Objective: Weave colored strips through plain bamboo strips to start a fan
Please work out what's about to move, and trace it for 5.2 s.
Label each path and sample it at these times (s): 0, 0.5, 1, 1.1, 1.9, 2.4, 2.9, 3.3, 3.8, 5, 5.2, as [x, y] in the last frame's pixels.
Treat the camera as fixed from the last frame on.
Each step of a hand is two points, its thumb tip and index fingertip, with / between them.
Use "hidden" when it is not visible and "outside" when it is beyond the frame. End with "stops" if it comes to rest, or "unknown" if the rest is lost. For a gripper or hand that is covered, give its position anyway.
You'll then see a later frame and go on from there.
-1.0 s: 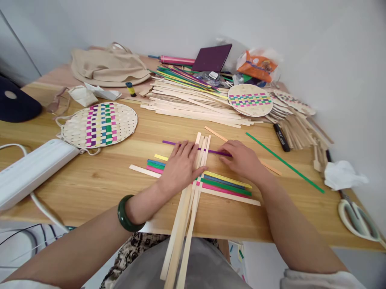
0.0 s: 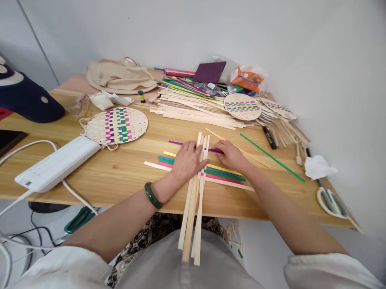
purple bamboo strip: [204, 149] [203, 148] [202, 150] [202, 151] [202, 150] [202, 151] [201, 153] [199, 158] [201, 157] [197, 155] [196, 155]
left hand: [207, 159]/[201, 147] [203, 155]/[201, 147] [203, 155]/[200, 149] [204, 155]/[199, 150] [196, 154]/[194, 147] [202, 161]/[199, 150] [202, 162]/[198, 153] [201, 162]/[196, 158] [200, 166]/[194, 154] [198, 159]/[195, 156] [198, 160]/[194, 157]
right hand: [218, 153]/[209, 151] [213, 154]/[208, 151] [209, 154]/[207, 154] [209, 155]/[207, 154] [208, 150]/[206, 153] [207, 156]/[206, 154] [207, 156]/[205, 156] [206, 157]/[205, 161] [207, 158]/[206, 159] [201, 156]/[201, 157] [201, 156]/[201, 158]

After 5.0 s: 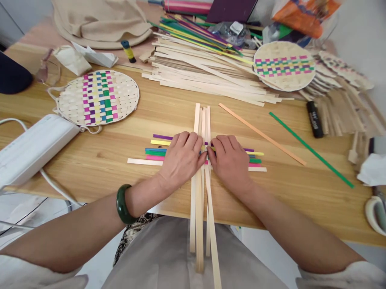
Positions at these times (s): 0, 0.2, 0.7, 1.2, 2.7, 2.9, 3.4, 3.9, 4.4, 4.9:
purple bamboo strip: [204, 144] [203, 145] [202, 146] [202, 147] [199, 150] [199, 151] [200, 149] stops
left hand: [205, 151]/[201, 145] [205, 151]/[200, 146] [204, 151]/[198, 148] [196, 156]/[191, 146] [197, 156]/[189, 153] [197, 155]/[189, 150] [190, 172]/[192, 153] [189, 167]/[194, 148] [188, 169]/[191, 148] [187, 171]/[191, 151]
right hand: [210, 147]/[209, 147] [209, 147]/[209, 147] [211, 147]/[209, 150] [211, 148]/[211, 150] [207, 149]/[207, 152] [212, 147]/[210, 151] [212, 162]/[208, 153] [210, 165]/[207, 149] [210, 169]/[203, 150] [210, 170]/[203, 152]

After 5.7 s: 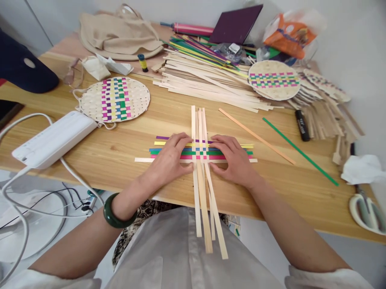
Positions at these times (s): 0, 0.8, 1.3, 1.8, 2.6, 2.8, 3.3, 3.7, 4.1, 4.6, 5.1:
orange bamboo strip: [257, 136] [257, 136] [257, 136] [257, 136] [257, 136] [257, 136] [257, 136] [257, 136] [256, 137] [254, 137] [249, 130]
left hand: [191, 162]/[194, 143] [197, 156]/[196, 141] [196, 155]/[197, 141] [193, 152]/[192, 143] [195, 150]/[195, 148] [195, 149]/[195, 149] [194, 150]/[193, 146] [190, 160]/[189, 138] [190, 152]/[190, 135] [182, 138]/[186, 136] [192, 118]/[189, 107]
right hand: [211, 163]/[208, 147] [210, 162]/[205, 145] [211, 162]/[206, 145] [210, 162]/[206, 146] [210, 162]/[205, 150] [210, 163]/[204, 152] [212, 163]/[207, 152] [214, 156]/[212, 149] [251, 137]/[251, 131] [260, 140]/[257, 142] [252, 133]/[249, 131]

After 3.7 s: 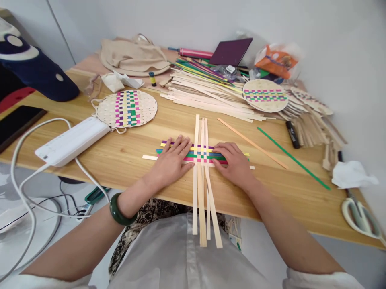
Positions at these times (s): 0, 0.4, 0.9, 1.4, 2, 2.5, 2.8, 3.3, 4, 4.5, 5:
orange bamboo strip: [252, 143] [251, 143] [250, 144] [245, 137] [224, 135] [225, 136] [225, 134] [233, 132] [239, 133] [239, 135] [241, 137]
left hand: [192, 164]/[191, 144] [192, 156]/[192, 141] [185, 142]/[188, 141] [194, 126]/[191, 116] [199, 132]/[201, 131] [204, 130]/[202, 130] [207, 132]/[203, 125] [207, 133]/[206, 132] [204, 134]/[204, 132] [203, 135]/[200, 132] [204, 135]/[200, 133]
right hand: [213, 160]/[212, 154] [246, 144]/[247, 139] [255, 147]/[253, 148] [246, 140]/[244, 138] [225, 137]/[223, 139] [225, 137]/[224, 137] [226, 137]/[225, 137] [233, 133]/[231, 133] [234, 133]/[230, 128] stops

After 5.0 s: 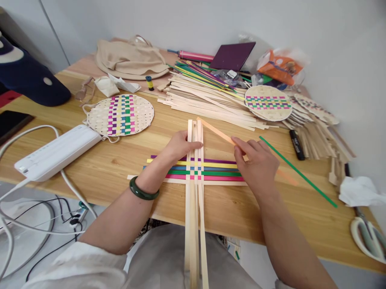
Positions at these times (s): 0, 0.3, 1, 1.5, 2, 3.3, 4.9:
purple bamboo strip: [195, 160] [195, 161] [196, 161] [196, 161] [199, 163] [202, 165] [203, 166]
woven lattice of plain and colored strips: [195, 173] [196, 174] [196, 174] [196, 174] [199, 177] [201, 178] [201, 180]
orange bamboo strip: [242, 149] [242, 149] [245, 147] [246, 156] [252, 160] [248, 155] [250, 153]
left hand: [203, 145]/[199, 143] [203, 145]/[198, 144] [204, 145]/[200, 146] [203, 144]/[200, 144] [208, 148]/[199, 151] [213, 149]/[207, 149] [214, 148]/[206, 151]
right hand: [238, 146]/[232, 139] [237, 148]/[229, 142] [241, 146]/[234, 139] [234, 153]/[226, 148] [239, 158]/[230, 154] [233, 153]/[227, 151] [238, 155]/[229, 153]

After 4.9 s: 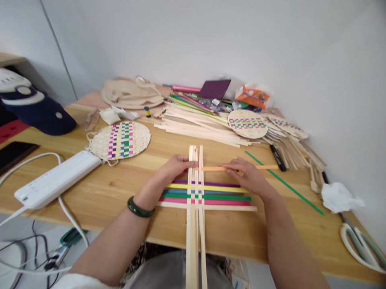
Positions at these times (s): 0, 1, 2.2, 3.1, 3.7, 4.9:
orange bamboo strip: [236, 168] [230, 175] [234, 177] [236, 182] [240, 180] [243, 182]
right hand: [226, 170]/[219, 168] [215, 173]/[210, 172] [206, 172]/[207, 173] [207, 172]/[209, 178] [215, 170]/[216, 178] [217, 170]/[218, 177]

